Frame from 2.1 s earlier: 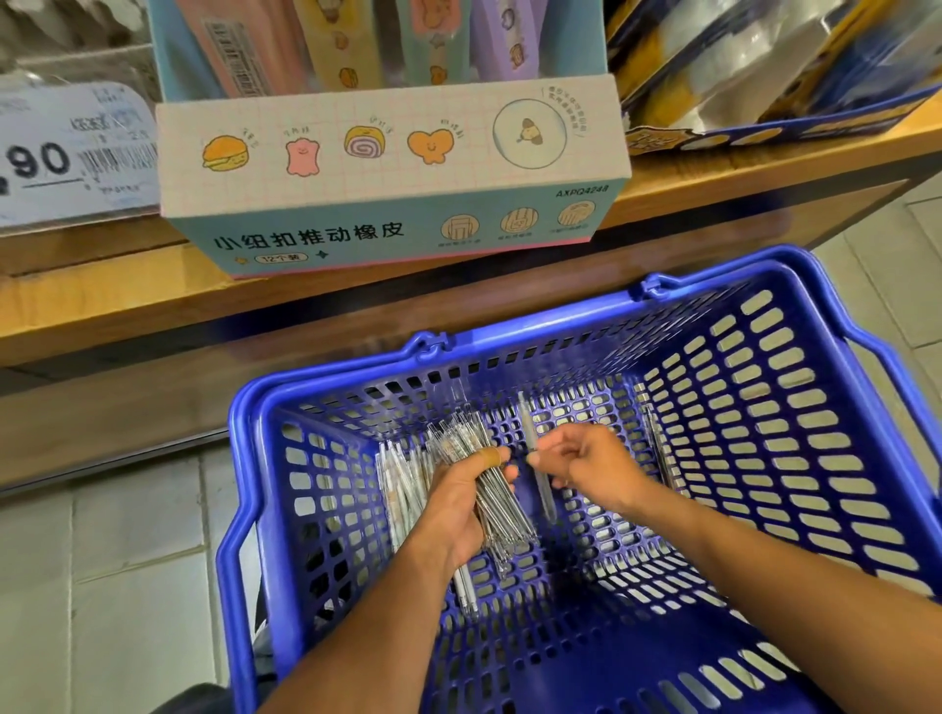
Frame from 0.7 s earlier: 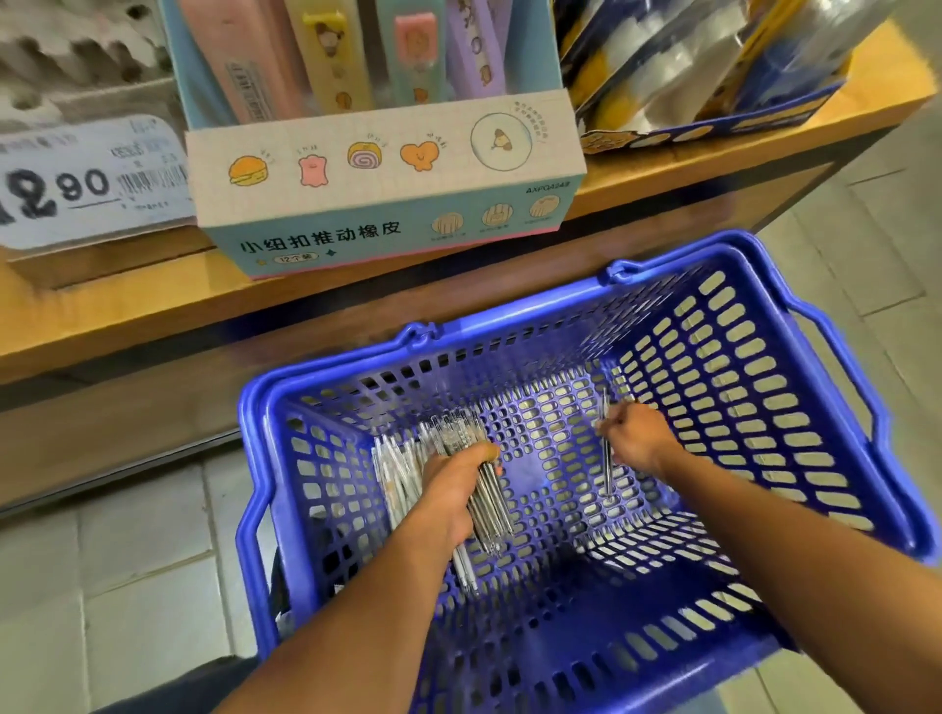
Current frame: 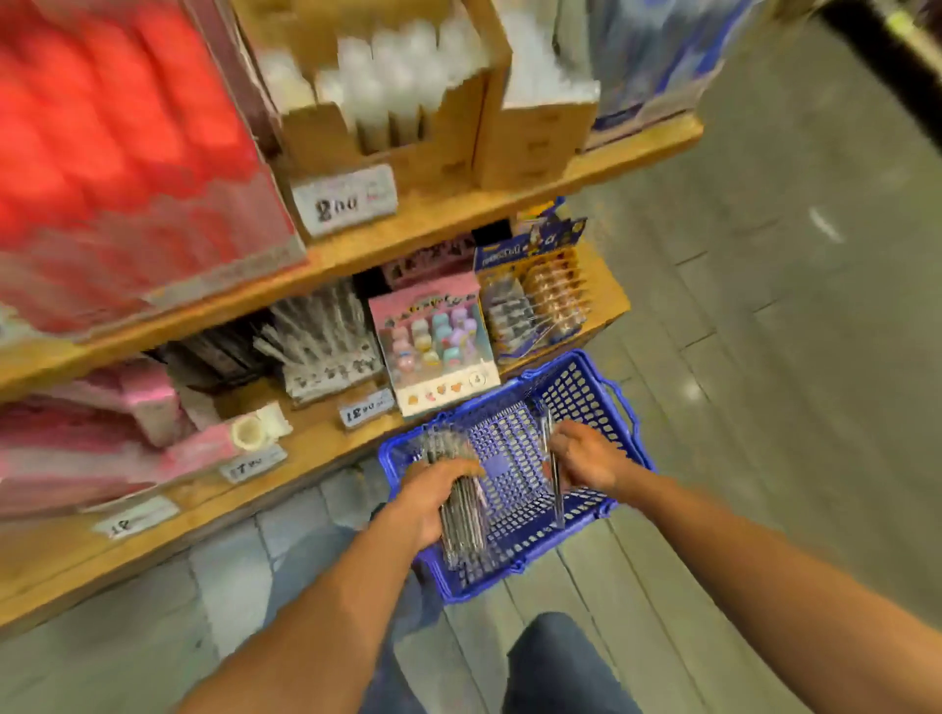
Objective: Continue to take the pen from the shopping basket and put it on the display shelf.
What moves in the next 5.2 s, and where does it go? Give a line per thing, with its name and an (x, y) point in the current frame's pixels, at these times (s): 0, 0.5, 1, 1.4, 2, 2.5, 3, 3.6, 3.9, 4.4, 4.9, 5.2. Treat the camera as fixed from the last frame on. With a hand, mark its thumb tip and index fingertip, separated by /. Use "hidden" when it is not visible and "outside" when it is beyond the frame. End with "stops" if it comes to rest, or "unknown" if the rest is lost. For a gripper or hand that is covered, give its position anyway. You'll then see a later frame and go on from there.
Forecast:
bundle of clear black-ink pens: (458, 498) (209, 461) hidden hidden hidden hidden hidden hidden hidden hidden hidden hidden
clear black-ink pen: (555, 468) (711, 443) hidden hidden hidden hidden hidden hidden hidden hidden hidden hidden
left hand: (480, 477)/(472, 473) (296, 423)/(299, 422) unknown
right hand: (555, 443)/(551, 454) (616, 355)/(614, 390) (75, 538)/(26, 623) unknown

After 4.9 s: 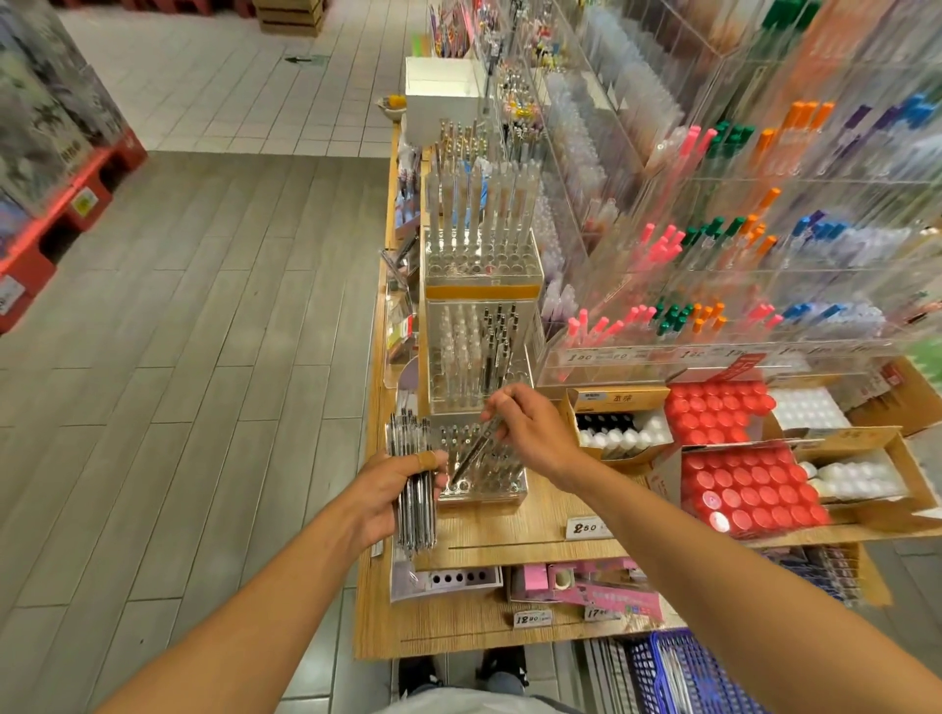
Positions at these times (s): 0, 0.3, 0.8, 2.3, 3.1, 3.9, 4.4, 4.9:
bundle of clear black-ink pens: (412, 481) (403, 486) (401, 486) (426, 488) (401, 491) (414, 490) (416, 497) (390, 496)
clear black-ink pen: hidden hidden hidden hidden hidden hidden (447, 493) (452, 451)
left hand: (450, 463)/(450, 466) (438, 462)/(441, 468) (434, 462)/(438, 465) (459, 469)/(463, 472) (429, 476)/(428, 475) (444, 475)/(445, 474) (447, 483)/(452, 479) (414, 480)/(422, 481)
right hand: (499, 398)/(487, 407) (487, 424)/(478, 418) (481, 442)/(477, 441) (484, 403)/(487, 407) (469, 437)/(473, 436) (440, 434)/(441, 440) (443, 443)/(449, 444) (455, 437)/(460, 432)

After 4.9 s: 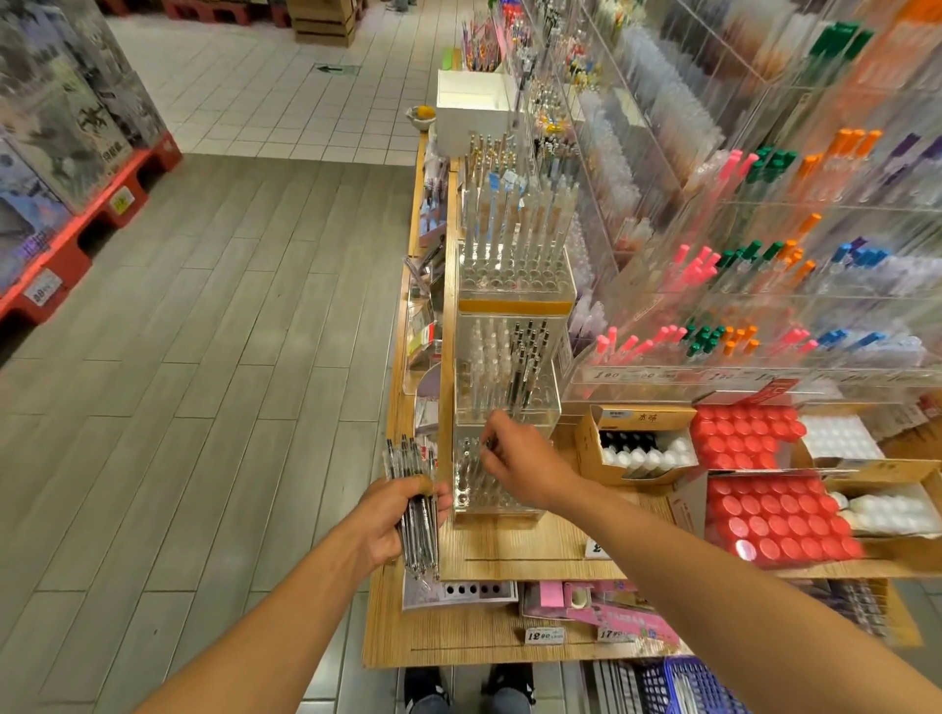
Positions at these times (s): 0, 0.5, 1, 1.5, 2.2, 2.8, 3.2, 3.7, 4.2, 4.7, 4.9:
bundle of clear black-ink pens: (414, 505) (416, 509) (425, 506) (411, 500) (410, 502) (435, 513) (463, 512) (476, 506) (463, 505) (451, 517) (457, 521)
clear black-ink pen: hidden hidden (450, 510) (462, 454) (465, 465) hidden hidden hidden hidden hidden hidden
clear black-ink pen: hidden hidden hidden hidden hidden hidden hidden (500, 514) (567, 480) (558, 479) (556, 480)
left hand: (439, 490)/(446, 492) (445, 497)/(447, 493) (456, 497)/(458, 487) (435, 482)/(439, 482) (439, 481)/(440, 479) (477, 504)/(471, 486) (502, 491)/(500, 480) (511, 487)/(510, 487) (488, 484)/(495, 485) (474, 494)/(484, 497) (480, 501)/(490, 504)
right hand: (481, 450)/(486, 445) (475, 460)/(476, 454) (450, 457)/(453, 460) (464, 427)/(470, 423) (464, 466)/(465, 460) (449, 469)/(458, 470) (482, 459)/(486, 481) (498, 455)/(503, 478) (568, 454)/(580, 457) (558, 468)/(572, 470) (555, 471)/(567, 469)

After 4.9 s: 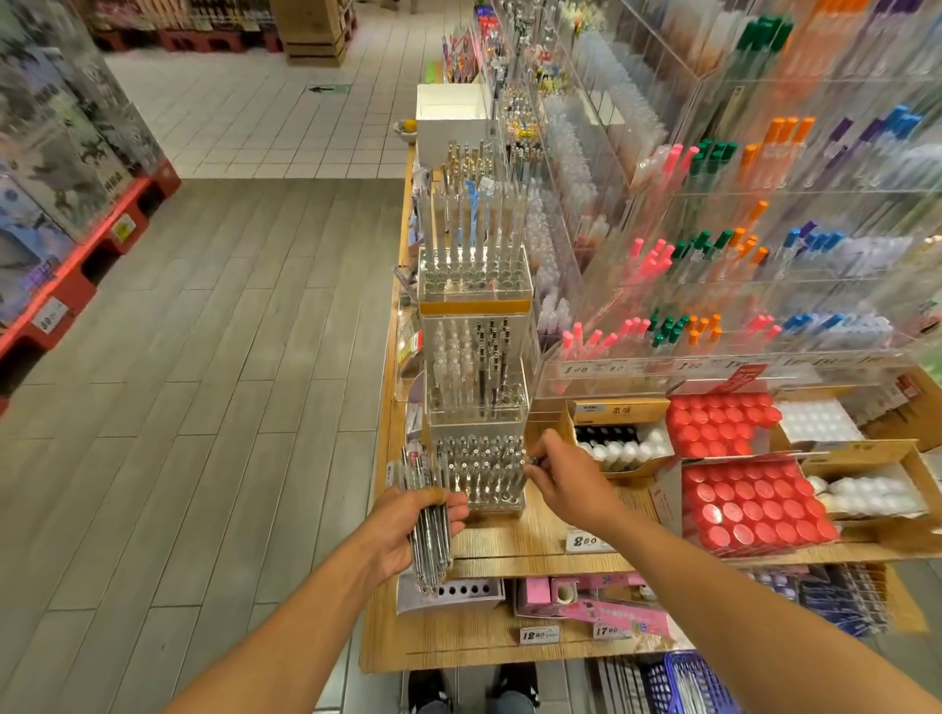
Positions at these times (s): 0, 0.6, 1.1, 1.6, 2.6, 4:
bundle of clear black-ink pens: (427, 518) (444, 516) (451, 514) (432, 512) (434, 499) (424, 518)
left hand: (449, 497)/(460, 501) (470, 499)/(478, 504) (487, 499)/(476, 491) (448, 471)/(461, 481) (463, 474)/(467, 480) (447, 480)/(452, 482)
right hand: (525, 466)/(536, 463) (518, 485)/(521, 471) (463, 461)/(480, 450) (508, 414)/(511, 417) (472, 458)/(475, 446) (497, 480)/(495, 472)

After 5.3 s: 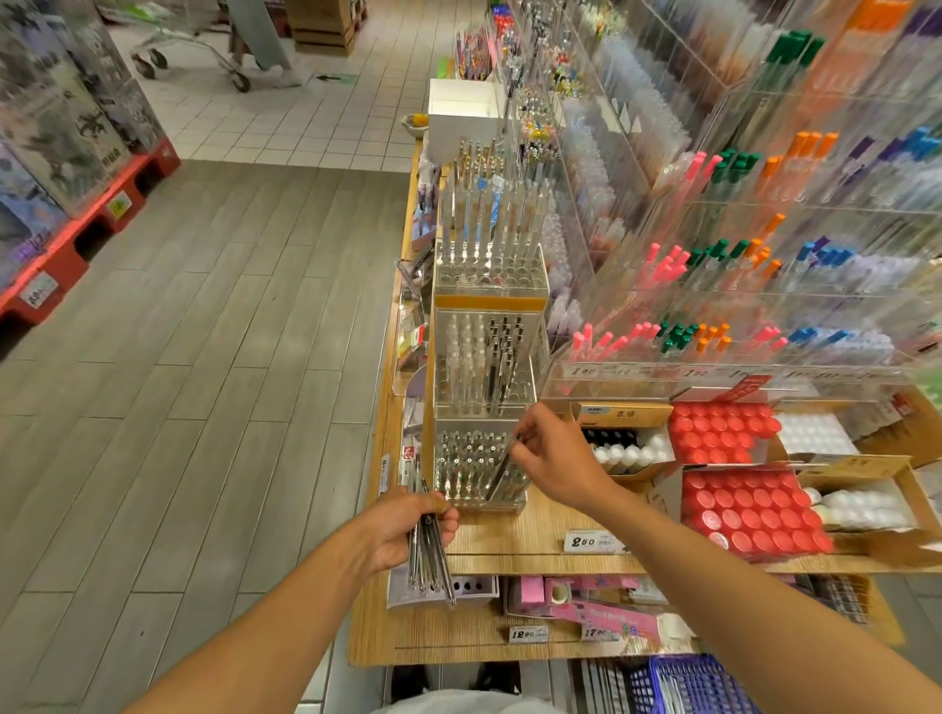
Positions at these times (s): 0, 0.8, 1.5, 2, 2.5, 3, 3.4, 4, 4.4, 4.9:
clear black-ink pen: hidden hidden (458, 536) (491, 469) (487, 466) (485, 474) hidden hidden hidden hidden
left hand: (447, 510)/(452, 507) (457, 514)/(462, 506) (472, 503)/(479, 504) (433, 494)/(444, 486) (432, 494)/(438, 492) (451, 495)/(453, 495) (451, 492)/(454, 491) (429, 503)/(440, 501) (421, 507)/(433, 502) (423, 496)/(430, 493)
right hand: (507, 443)/(514, 439) (490, 479)/(491, 469) (464, 482)/(468, 489) (497, 438)/(506, 441) (486, 460)/(494, 459) (477, 474)/(484, 467) (460, 470)/(453, 449) (487, 428)/(497, 430) (473, 453)/(485, 457) (465, 463)/(471, 462)

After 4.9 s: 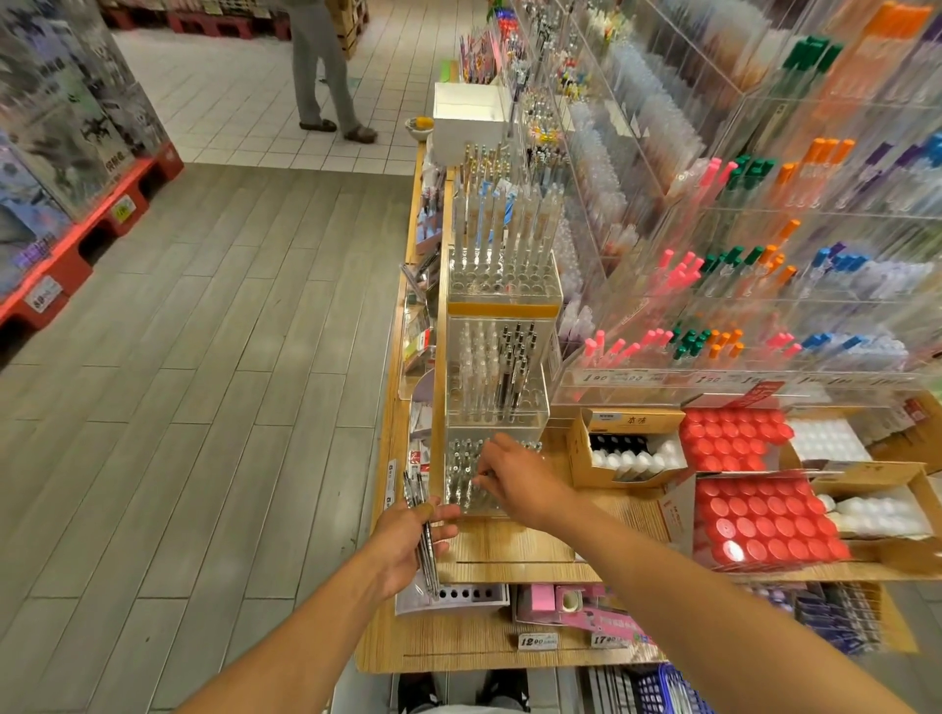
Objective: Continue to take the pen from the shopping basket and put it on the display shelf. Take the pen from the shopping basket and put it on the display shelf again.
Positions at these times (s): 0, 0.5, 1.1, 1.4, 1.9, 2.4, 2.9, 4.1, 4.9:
bundle of clear black-ink pens: (422, 534) (432, 533) (420, 530) (402, 520) (403, 497) (425, 486) hidden hidden hidden
clear black-ink pen: hidden hidden (462, 500) (477, 483) (471, 480) hidden hidden hidden hidden
left hand: (436, 504)/(443, 500) (449, 497)/(460, 494) (429, 481)/(446, 494) (389, 482)/(410, 502) (403, 486)/(408, 489) (435, 489)/(439, 483) (456, 500)/(456, 489) (596, 623)/(604, 634) outside
right hand: (478, 471)/(484, 470) (468, 478)/(468, 463) (479, 443)/(491, 445) (474, 452)/(488, 456) (462, 482)/(476, 484) (477, 493)/(479, 474) (527, 494)/(526, 483) (751, 712)/(728, 710) outside

